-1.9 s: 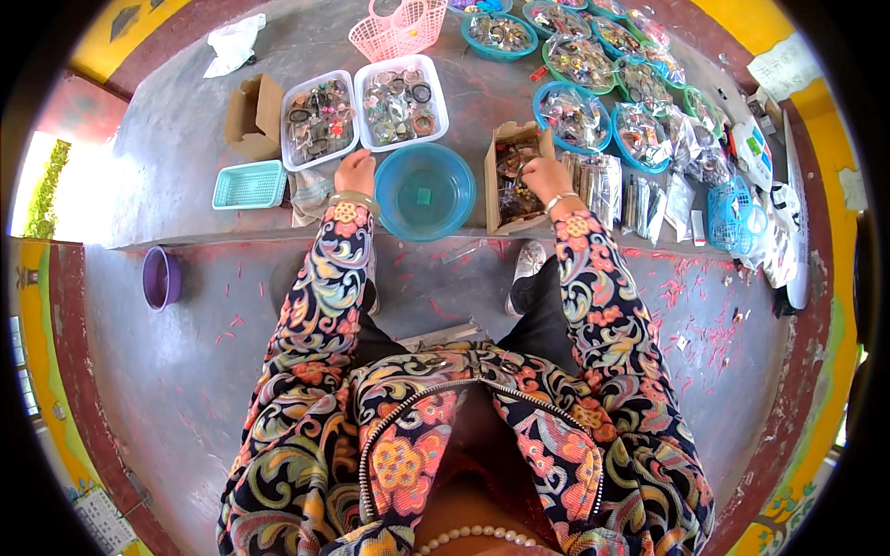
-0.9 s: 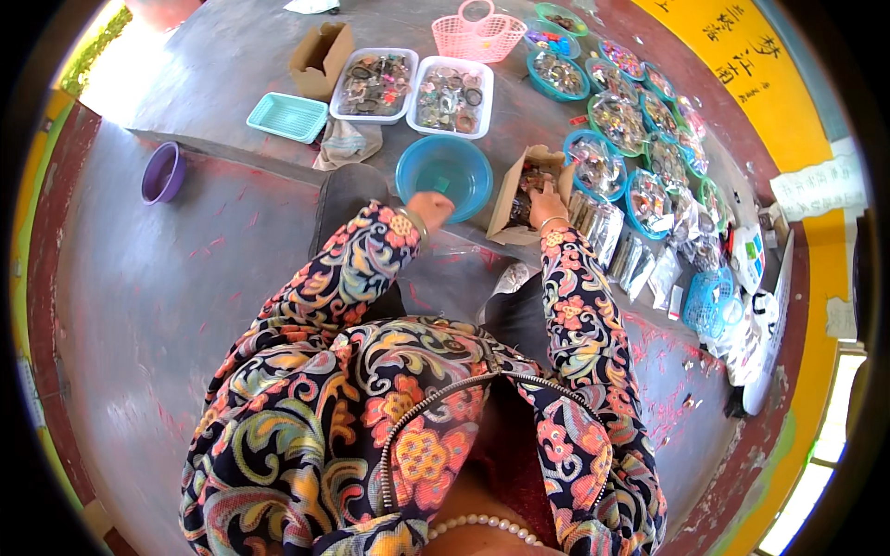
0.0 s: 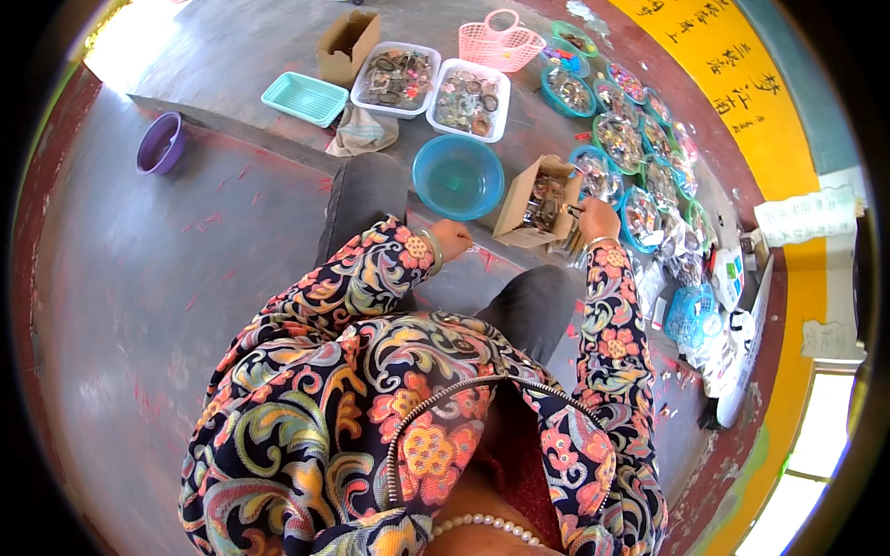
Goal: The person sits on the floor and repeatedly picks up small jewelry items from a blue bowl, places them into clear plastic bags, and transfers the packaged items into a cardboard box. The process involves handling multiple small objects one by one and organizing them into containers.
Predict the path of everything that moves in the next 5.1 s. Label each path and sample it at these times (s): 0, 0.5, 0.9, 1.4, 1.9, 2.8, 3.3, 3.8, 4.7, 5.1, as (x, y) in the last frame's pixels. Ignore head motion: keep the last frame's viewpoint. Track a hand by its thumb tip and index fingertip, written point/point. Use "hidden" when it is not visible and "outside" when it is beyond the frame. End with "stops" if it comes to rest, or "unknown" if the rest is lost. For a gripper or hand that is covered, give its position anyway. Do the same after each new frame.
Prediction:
bagged black hair tie with yellow beads: (574, 211) (492, 233) (471, 237) (474, 253) (470, 260) (475, 263) (474, 262) (473, 261) (461, 230) (469, 189)
left hand: (469, 242)/(469, 244) (472, 226)/(479, 226) (466, 221)/(473, 223) (474, 249)/(478, 244) (464, 249)/(464, 249) (474, 253)/(476, 252) (469, 254)/(472, 253) (469, 246)/(476, 249) (435, 222)/(439, 227) (451, 243)/(452, 249)
right hand: (585, 210)/(585, 212) (502, 249)/(501, 249) (489, 249)/(488, 242) (490, 253)/(489, 249) (484, 258)/(482, 253) (490, 260)/(491, 257) (490, 260)/(486, 254) (485, 256)/(483, 257) (476, 241)/(476, 242) (494, 202)/(492, 204)

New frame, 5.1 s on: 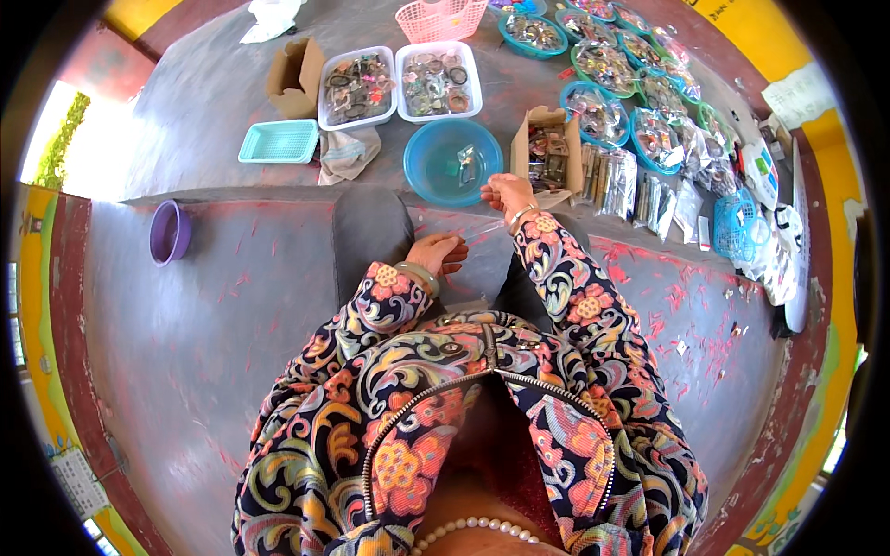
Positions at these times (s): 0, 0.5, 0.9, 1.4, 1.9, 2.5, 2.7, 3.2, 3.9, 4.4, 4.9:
bagged pink hair tie with ball: hidden hidden hidden (499, 212) (471, 230) (477, 239) (474, 240) (476, 242) (473, 234) (474, 223) (482, 228)
left hand: (456, 236)/(462, 240) (464, 246)/(471, 249) (465, 248)/(470, 252) (470, 231)/(478, 229) (465, 232)/(472, 229) (477, 239)/(486, 239) (476, 237)/(485, 240) (478, 241)/(485, 243) (468, 230)/(477, 236) (455, 220)/(468, 225) (459, 225)/(475, 225)
right hand: (490, 177)/(489, 179) (560, 162)/(560, 158) (560, 144)/(559, 139) (521, 217)/(529, 200) (481, 241)/(482, 231) (487, 238)/(483, 237) (484, 236)/(482, 236) (488, 237)/(485, 241) (493, 237)/(494, 230) (505, 222)/(506, 220) (506, 226)/(497, 229)

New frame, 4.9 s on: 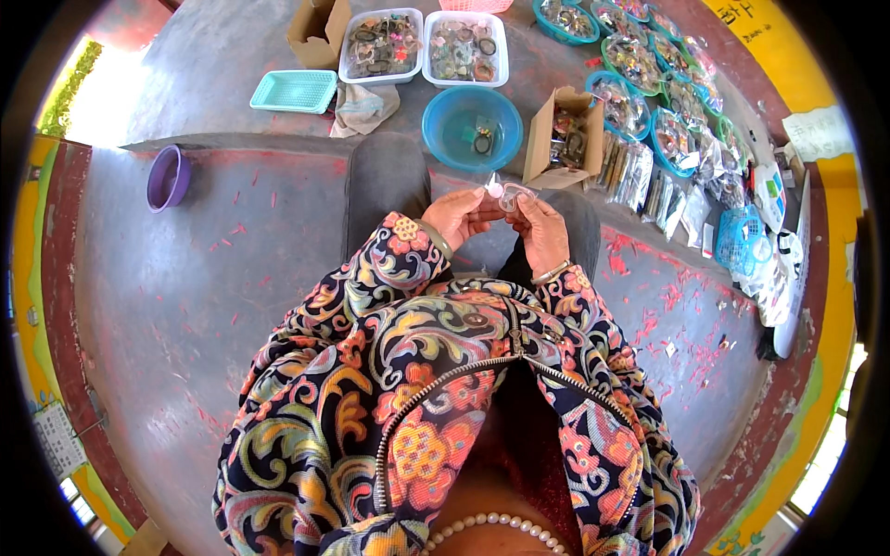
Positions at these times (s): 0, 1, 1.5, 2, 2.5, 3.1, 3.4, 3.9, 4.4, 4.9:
bagged pink hair tie with ball: (503, 195) (499, 196) (488, 201) (483, 198) (489, 181) (457, 131) stops
bagged black hair tie: hidden hidden hidden hidden hidden hidden hidden hidden (573, 124) (477, 183)
left hand: (479, 189)/(494, 191) (493, 205)/(498, 211) (476, 185)/(484, 194) (483, 197)/(492, 211) (469, 194)/(471, 195) (476, 208)/(482, 212) (481, 211)/(486, 215) (482, 218)/(486, 224) (478, 211)/(483, 216) (478, 197)/(482, 193)
right hand: (525, 196)/(515, 199) (521, 199)/(513, 204) (498, 213)/(494, 222) (490, 215)/(486, 223) (507, 186)/(505, 191) (505, 143)/(500, 147) (587, 126)/(586, 121) (568, 116)/(572, 108) (588, 131)/(588, 133) (489, 207)/(489, 207)

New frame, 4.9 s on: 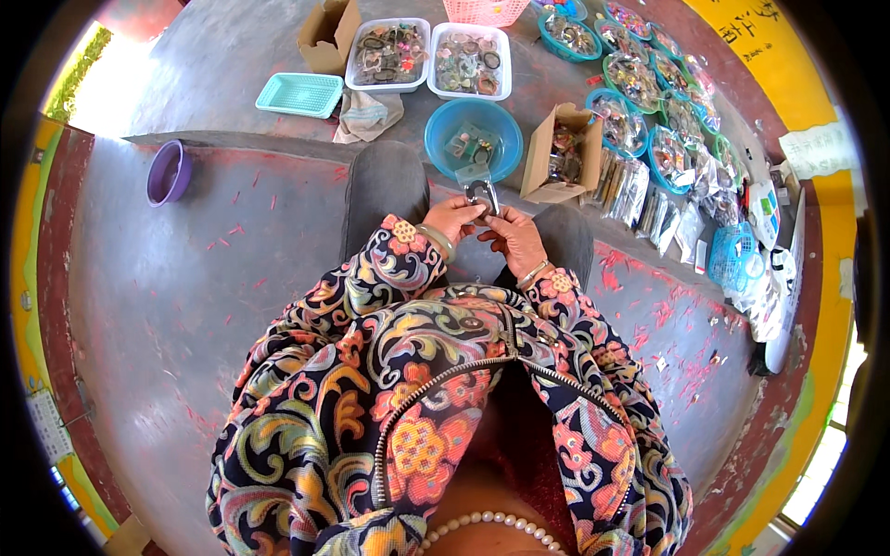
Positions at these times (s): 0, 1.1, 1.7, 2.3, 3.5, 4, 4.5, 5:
bagged black hair tie: (480, 193) (493, 218) (491, 226) (493, 230) (485, 226) (484, 229) stops
left hand: (479, 207)/(483, 204) (482, 218)/(487, 218) (484, 225)/(490, 223) (485, 226)/(489, 229) (482, 214)/(482, 217) (484, 215)/(483, 220) (483, 214)/(483, 215) (486, 220)/(487, 223)
right hand: (490, 218)/(490, 217) (507, 214)/(505, 214) (506, 216)/(506, 217) (505, 216)/(500, 214) (508, 210)/(501, 214) (497, 220)/(496, 223) stops

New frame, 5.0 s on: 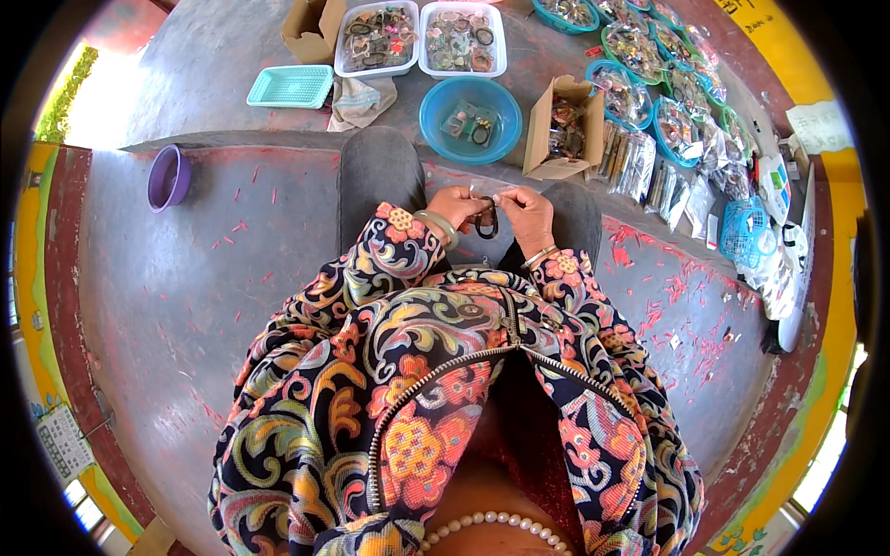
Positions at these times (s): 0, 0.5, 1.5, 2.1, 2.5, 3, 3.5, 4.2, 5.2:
bagged black hair tie: (485, 215) (486, 210) (496, 166) (481, 139) (481, 139) (481, 139) (481, 139) (481, 139) hidden
bagged brown hair tie with pale beads: hidden hidden hidden hidden hidden hidden hidden (575, 133) (541, 155)
left hand: (487, 201)/(488, 204) (483, 184)/(484, 187) (461, 175)/(465, 175) (479, 197)/(489, 199) (388, 152)/(405, 133) outside outside outside (518, 164)/(532, 138)
right hand: (499, 198)/(500, 199) (492, 206)/(493, 209) (512, 175)/(508, 170) (501, 130)/(499, 126) (540, 170)/(536, 167) (574, 130)/(567, 124) (583, 124)/(582, 128) (604, 149)/(599, 147) (578, 152)/(565, 154)

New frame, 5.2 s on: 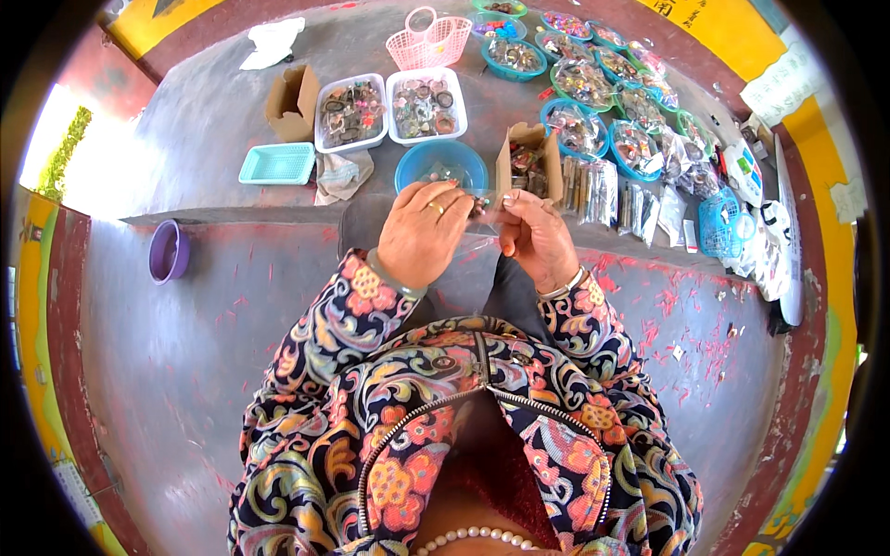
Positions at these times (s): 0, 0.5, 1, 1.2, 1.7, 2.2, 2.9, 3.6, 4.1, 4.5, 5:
bagged brown hair tie with pale beads: (481, 208) (465, 222) (479, 230) (482, 233) (481, 234) (478, 232) (474, 234) (474, 237) (472, 236) (470, 237) (461, 231)
left hand: (461, 222)/(468, 195) (456, 217)/(460, 213) (464, 224)/(469, 222) (465, 226)/(468, 223) (462, 225)/(463, 226) (460, 225)/(464, 220) (459, 226)/(463, 221) (460, 226)/(463, 225) (465, 231)/(467, 225) (464, 229)/(465, 227) (447, 216)/(450, 218)
right hand: (518, 197)/(506, 203) (484, 216)/(480, 215) (488, 222)/(487, 218) (489, 224)/(488, 223) (486, 226)/(484, 223) (487, 226)/(484, 222) (484, 226)/(480, 222) (482, 223)/(479, 218) (483, 227)/(483, 224) (482, 226)/(481, 226) (472, 234)/(470, 235)

